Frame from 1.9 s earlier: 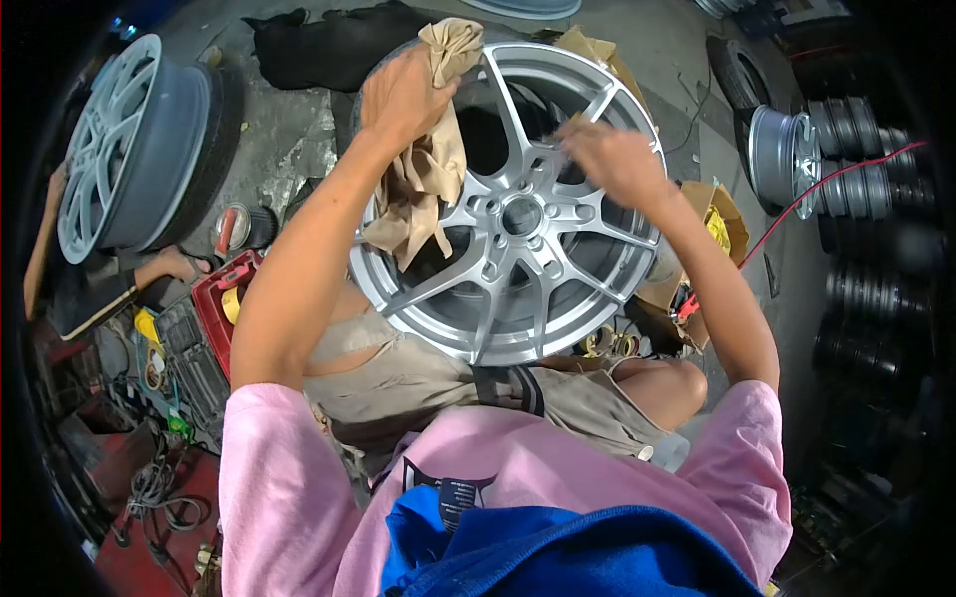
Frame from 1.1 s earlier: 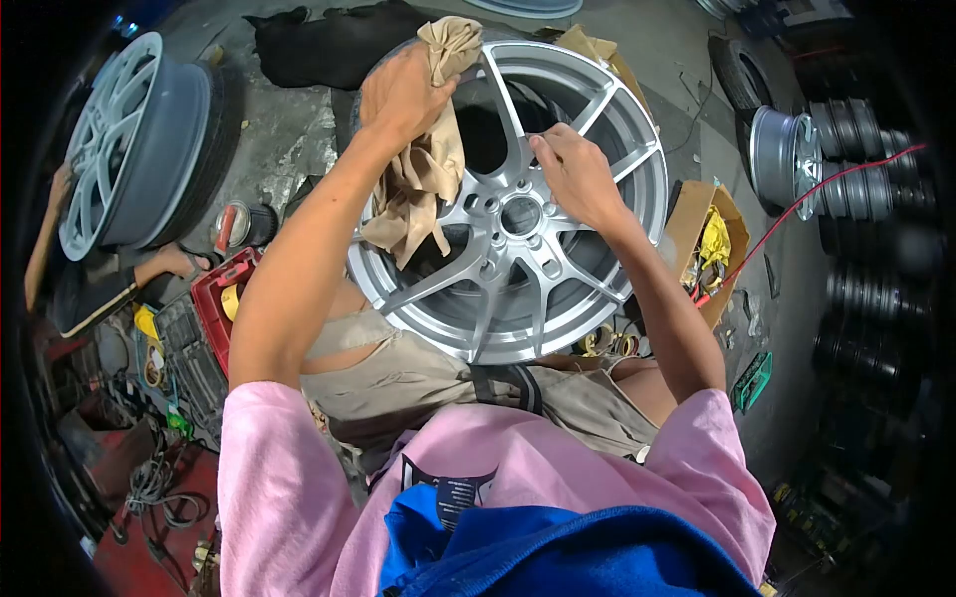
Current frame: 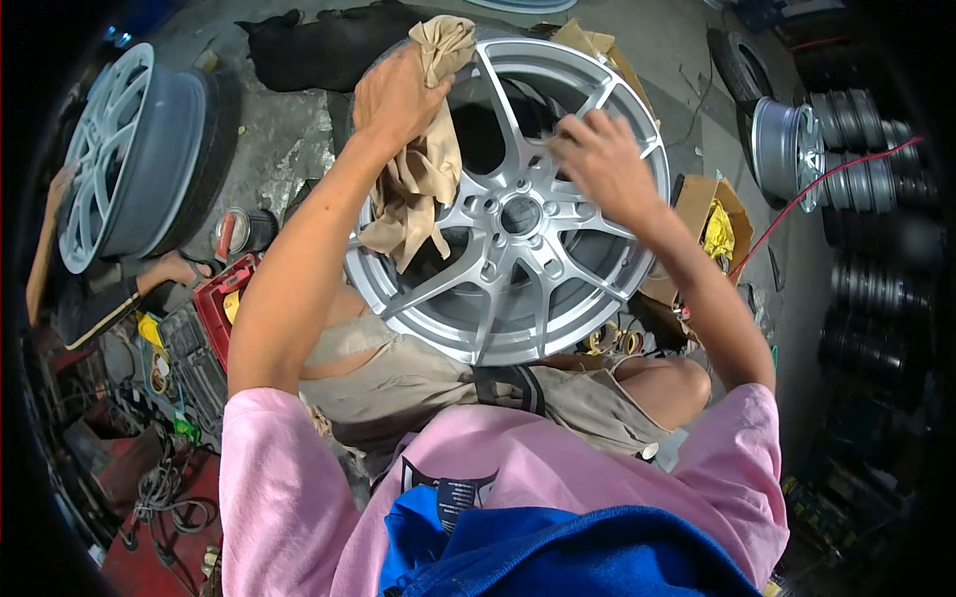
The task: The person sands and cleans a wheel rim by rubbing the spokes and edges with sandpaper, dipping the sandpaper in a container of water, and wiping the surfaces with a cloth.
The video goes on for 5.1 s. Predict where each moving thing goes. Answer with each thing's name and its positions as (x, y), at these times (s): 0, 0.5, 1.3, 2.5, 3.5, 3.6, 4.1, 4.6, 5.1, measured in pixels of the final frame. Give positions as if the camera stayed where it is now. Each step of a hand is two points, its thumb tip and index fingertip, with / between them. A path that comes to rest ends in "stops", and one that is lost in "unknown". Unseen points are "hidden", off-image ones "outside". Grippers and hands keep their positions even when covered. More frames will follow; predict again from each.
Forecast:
silver alloy wheel rim: (517, 209) (515, 209) (517, 207) (535, 203) (538, 222) (541, 223) (550, 230) (558, 230) (545, 223)
beige cloth: (423, 152) (421, 151) (425, 146) (442, 141) (454, 167) (465, 171) (490, 173) (508, 191) (524, 212)
small piece of sandpaper: (554, 145) (589, 98) (566, 134) hidden (596, 224) (623, 257) (646, 286) (638, 289) (633, 283)
left hand: (449, 78)/(417, 65) (449, 76)/(415, 65) (449, 79)/(415, 66) (458, 66)/(433, 37) (538, 153)/(556, 116) (557, 158)/(554, 128) (582, 184)/(600, 162) (546, 205)/(575, 192) (585, 149)/(597, 143)
right hand: (559, 161)/(550, 143) (587, 114)/(587, 107) (554, 149)/(554, 139) (514, 137)/(522, 119) (592, 246)/(598, 227) (619, 275)/(624, 259) (647, 293)/(644, 287) (640, 297)/(638, 291) (644, 297)/(639, 293)

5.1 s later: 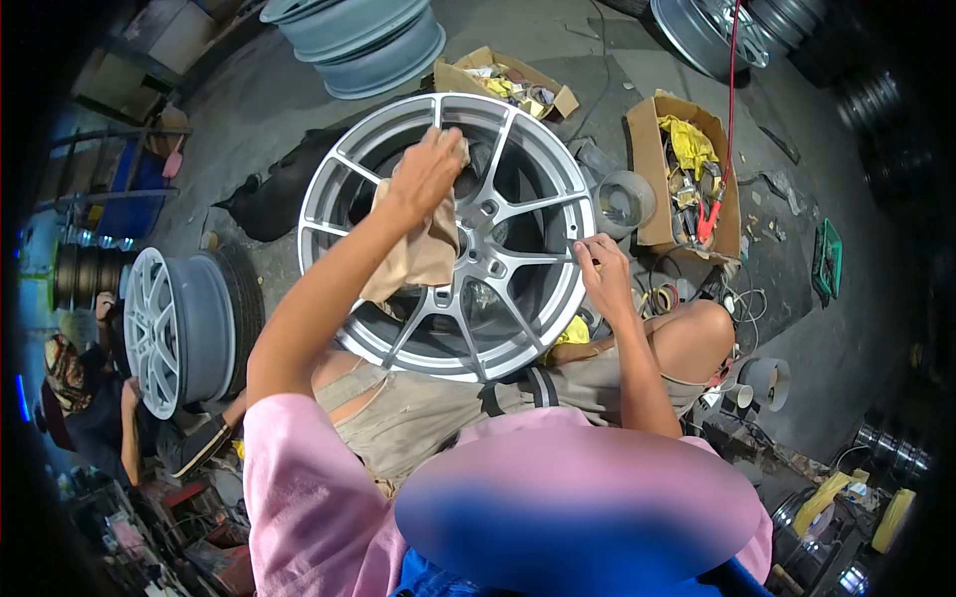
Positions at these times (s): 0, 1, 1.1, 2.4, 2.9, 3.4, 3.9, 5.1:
silver alloy wheel rim: (451, 239) (438, 243) (442, 242) (424, 254) (433, 251) (435, 252) (404, 262) (420, 257)
beige cloth: (418, 242) (401, 275) (444, 271) (444, 271) (424, 266) (432, 268) (248, 221) (292, 225)
small piece of sandpaper: (561, 241) (548, 238) (542, 243) hidden (428, 182) (421, 143) (433, 191) (436, 192)
left hand: (445, 165)/(454, 153) (472, 276)/(468, 255) (420, 237)/(408, 226) (324, 198)/(303, 187) (464, 304)/(464, 266) (466, 302)/(475, 271) (257, 211)/(247, 201) (315, 218)/(302, 217)
right hand: (580, 247)/(579, 247) (552, 247)/(550, 240) (547, 252)/(548, 248) (515, 321)/(531, 321) (446, 189)/(431, 179) (435, 159)/(435, 150) (454, 214)/(437, 200) (448, 212)/(439, 201)

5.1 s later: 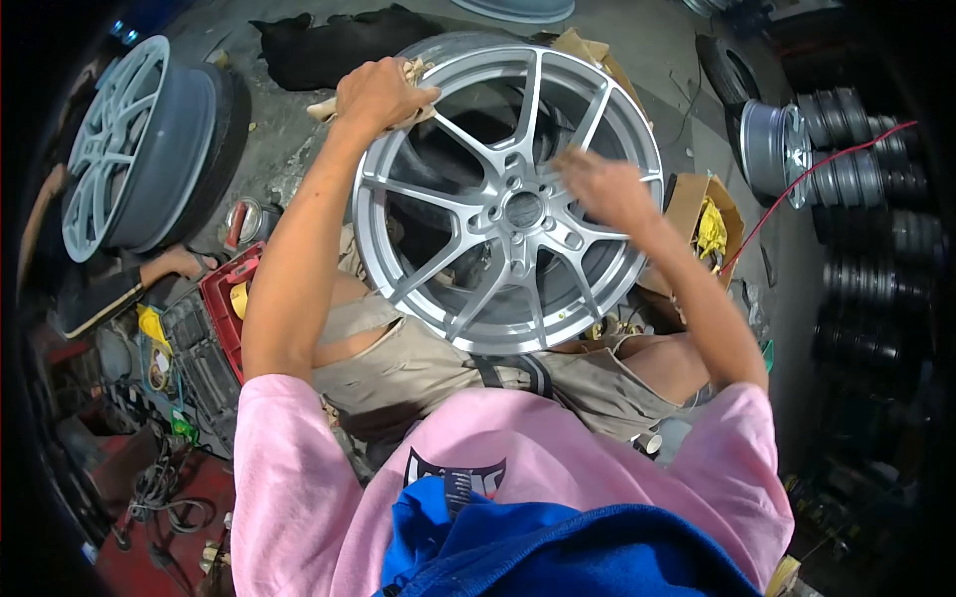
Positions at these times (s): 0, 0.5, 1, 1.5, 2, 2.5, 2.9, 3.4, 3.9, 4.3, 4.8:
small piece of sandpaper: (566, 155) (584, 117) (564, 145) (547, 177) (544, 162) (576, 142) (566, 156) (547, 169) (539, 160) (541, 166) (544, 174)
right hand: (568, 181)/(560, 164) (596, 136)/(587, 124) (558, 184)/(549, 173) (520, 197)/(542, 171) (527, 186)/(541, 167) (571, 159)/(579, 163) (568, 182)/(570, 180) (559, 183)/(562, 186) (543, 175)/(546, 177) (536, 162)/(540, 179) (554, 190)/(559, 193)

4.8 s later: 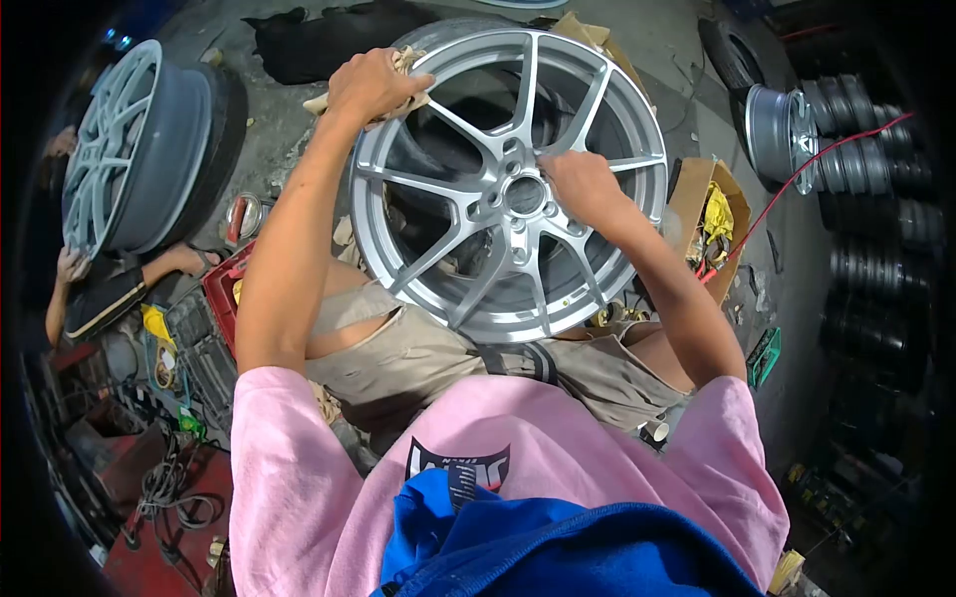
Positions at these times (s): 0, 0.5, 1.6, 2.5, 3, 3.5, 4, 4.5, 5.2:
small piece of sandpaper: (544, 158) (554, 154) (545, 156) (536, 153) (599, 170) (585, 132) (568, 95) (551, 60) (539, 65)
right hand: (555, 175)/(559, 178) (561, 170)/(560, 168) (541, 181)/(549, 176) (530, 176)/(541, 167) (583, 189)/(585, 178) (545, 123)/(549, 109) (553, 69)/(553, 55) (552, 60)/(551, 53) (547, 84)/(551, 78)

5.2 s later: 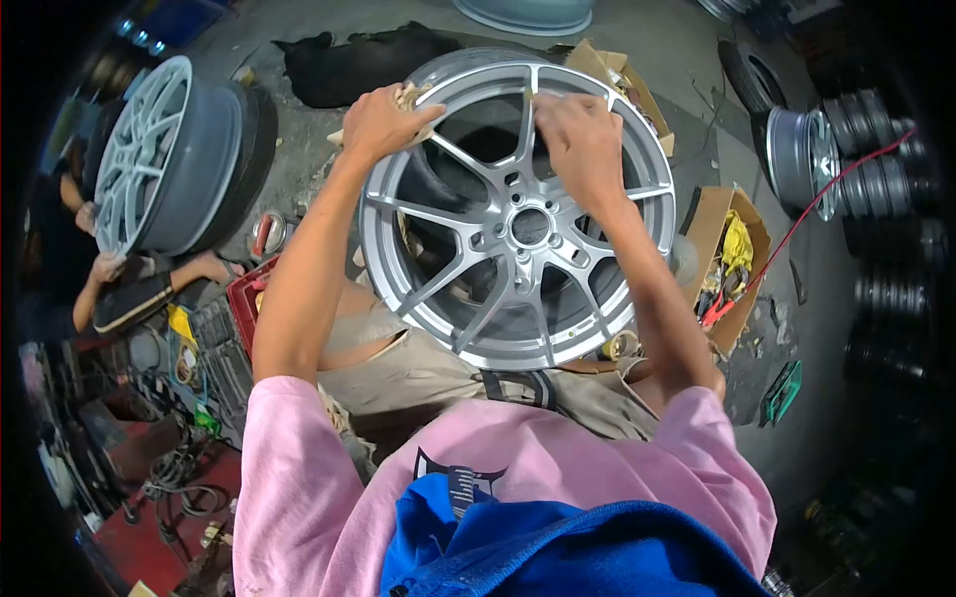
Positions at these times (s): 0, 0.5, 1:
small piece of sandpaper: (532, 99) (516, 136) (520, 88)
right hand: (539, 118)/(545, 111) (522, 164)/(520, 150) (530, 111)/(525, 96)

